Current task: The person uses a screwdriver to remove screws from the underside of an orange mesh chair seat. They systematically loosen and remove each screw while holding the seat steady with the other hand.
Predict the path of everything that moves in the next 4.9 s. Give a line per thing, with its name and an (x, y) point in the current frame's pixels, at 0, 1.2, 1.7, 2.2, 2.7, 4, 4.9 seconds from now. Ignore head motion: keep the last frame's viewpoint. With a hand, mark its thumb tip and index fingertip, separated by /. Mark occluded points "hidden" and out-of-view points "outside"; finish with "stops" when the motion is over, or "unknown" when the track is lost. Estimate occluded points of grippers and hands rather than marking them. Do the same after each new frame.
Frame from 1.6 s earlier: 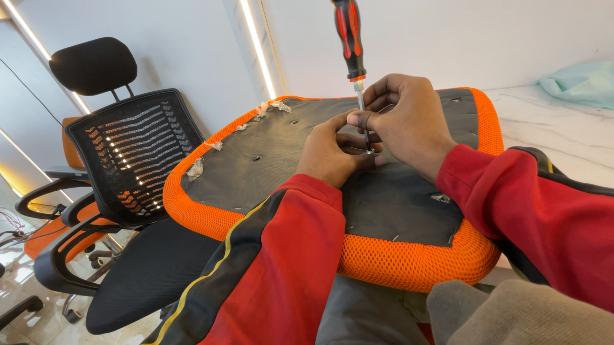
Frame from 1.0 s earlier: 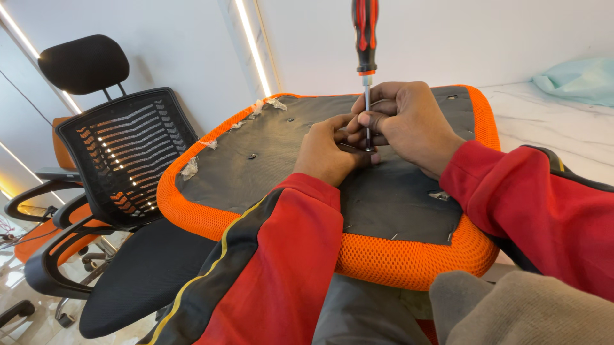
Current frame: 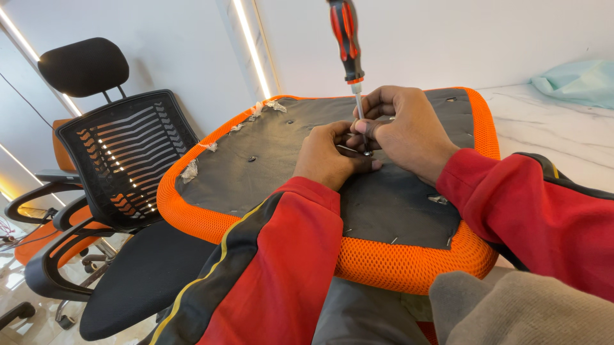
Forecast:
red and black screwdriver: (354, 74) (366, 73) (350, 76) (348, 77) (366, 75) (338, 80) (344, 79)
left hand: (377, 166)/(369, 136) (374, 164)/(364, 121) (375, 164)/(364, 121) (377, 166)/(363, 119) (374, 165)/(364, 123) (373, 165)/(361, 120) (372, 167)/(368, 128)
right hand: (359, 122)/(356, 115) (357, 122)/(358, 112) (355, 124)/(352, 115) (357, 125)/(350, 117) (357, 126)/(350, 120) (353, 133)/(355, 124) (353, 128)/(350, 123)

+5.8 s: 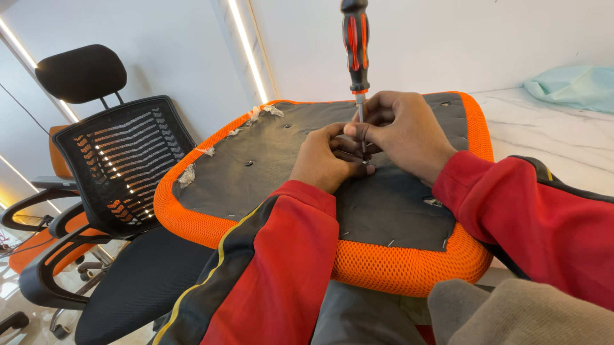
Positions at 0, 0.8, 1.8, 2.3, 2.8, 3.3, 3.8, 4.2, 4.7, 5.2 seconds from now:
left hand: (368, 170)/(363, 131) (371, 168)/(369, 135) (370, 162)/(368, 138) (369, 160)/(369, 135) (342, 152)/(358, 131) (342, 151)/(357, 131) (349, 156)/(354, 132) (352, 160)/(354, 131) (349, 162)/(357, 133) (337, 156)/(358, 132)
right hand: (353, 127)/(356, 122) (347, 134)/(352, 122) (353, 131)/(352, 126) (354, 129)/(346, 125) (357, 127)/(354, 122) (354, 136)/(354, 130) (358, 133)/(346, 126) (365, 130)/(350, 125) (356, 133)/(356, 126) (353, 141)/(359, 132)

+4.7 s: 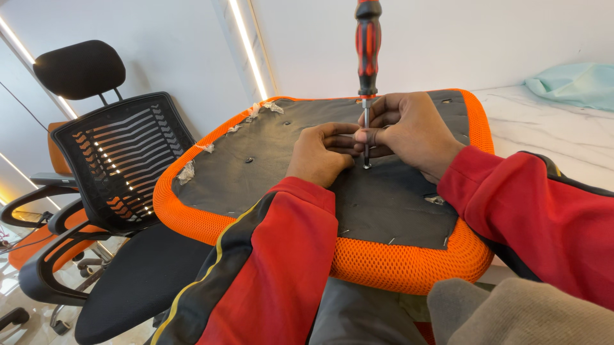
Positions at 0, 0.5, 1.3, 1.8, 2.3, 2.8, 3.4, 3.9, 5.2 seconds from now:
red and black screwdriver: (367, 83) (354, 88) (347, 89) (352, 89) (352, 88) (347, 89) (349, 87) (348, 85) (427, 73)
small silver screw: (366, 167) (366, 169) (367, 166) (364, 168) (364, 168) (363, 168) (364, 167) (366, 165) (378, 142)
left hand: (350, 160)/(358, 130) (338, 154)/(359, 129) (337, 152)/(360, 128) (339, 152)/(358, 130) (354, 97)/(357, 83) (327, 86)/(360, 92) (337, 41)/(355, 53) (317, 27)/(355, 58) (387, 159)/(366, 137)
right hand: (358, 130)/(357, 124) (354, 138)/(360, 130) (358, 137)/(356, 123) (354, 138)/(355, 132) (355, 139)/(352, 124) (350, 147)/(357, 137) (352, 140)/(355, 144) (358, 140)/(360, 143) (387, 114)/(385, 119)

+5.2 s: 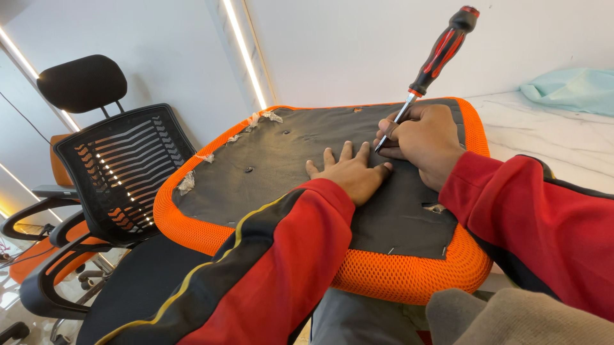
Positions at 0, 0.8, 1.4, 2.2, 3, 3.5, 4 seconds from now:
red and black screwdriver: (422, 82) (419, 91) (391, 87) (364, 94) (359, 94) (366, 94) (372, 96)
orange mesh chair seat: (332, 194) (329, 194) (309, 206) (307, 211) (306, 212) (306, 212) (311, 210)
small silver screw: (376, 149) (372, 157) (369, 163) (362, 171) hidden hidden hidden
left hand: (386, 167)/(365, 145) (356, 178)/(362, 170) (299, 220)/(336, 183) (362, 175)/(358, 156) (368, 169)/(360, 156) (372, 174)/(350, 139) (371, 176)/(362, 174)
right hand: (385, 122)/(383, 128) (367, 134)/(361, 136) (373, 132)/(372, 136) (357, 145)/(355, 148) (356, 142)/(357, 145) (357, 145)/(360, 147) (359, 147)/(364, 149)

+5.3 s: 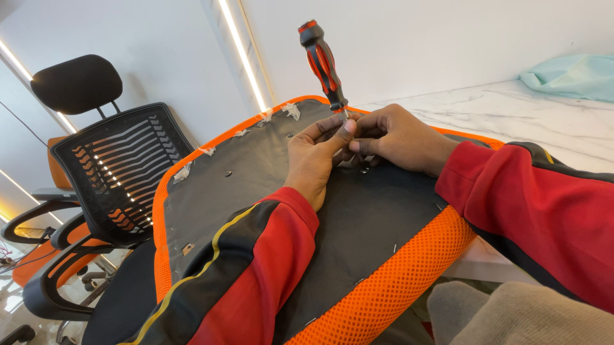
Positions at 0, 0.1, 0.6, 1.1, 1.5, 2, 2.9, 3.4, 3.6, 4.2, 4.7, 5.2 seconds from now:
red and black screwdriver: (336, 98) (340, 96) (345, 95) (334, 98) (346, 93) (348, 93) (351, 89) (346, 91) stops
left hand: (350, 121)/(351, 117) (353, 125)/(350, 121) (340, 163)/(343, 144) (347, 163)/(350, 146) (351, 169)/(349, 149) (352, 172)/(350, 148) (353, 172)/(346, 147) (351, 172)/(344, 150) (352, 171)/(347, 149) (352, 172)/(348, 147) (353, 171)/(347, 147) (355, 177)/(347, 149)
right hand: (351, 148)/(342, 145) (350, 152)/(345, 142) (354, 148)/(344, 147) (351, 146)/(344, 141) (347, 141)/(347, 136) (348, 137)/(347, 135) (354, 129)/(347, 131) (354, 133)/(346, 132) (349, 134)/(344, 133) (349, 133)/(345, 132) (351, 133)/(344, 131) (354, 133)/(344, 131)

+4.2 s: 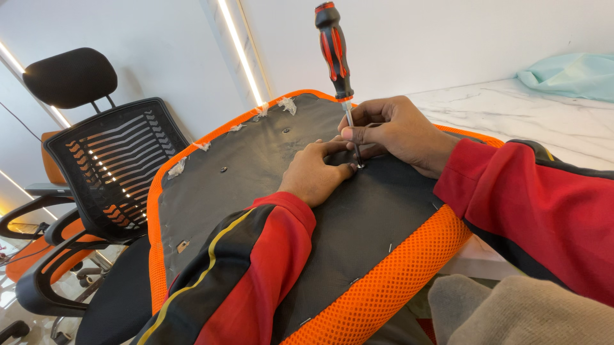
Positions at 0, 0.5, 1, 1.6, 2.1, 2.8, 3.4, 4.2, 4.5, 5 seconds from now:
left hand: (352, 169)/(347, 144) (352, 169)/(347, 144) (355, 174)/(346, 146) (354, 173)/(351, 159) stops

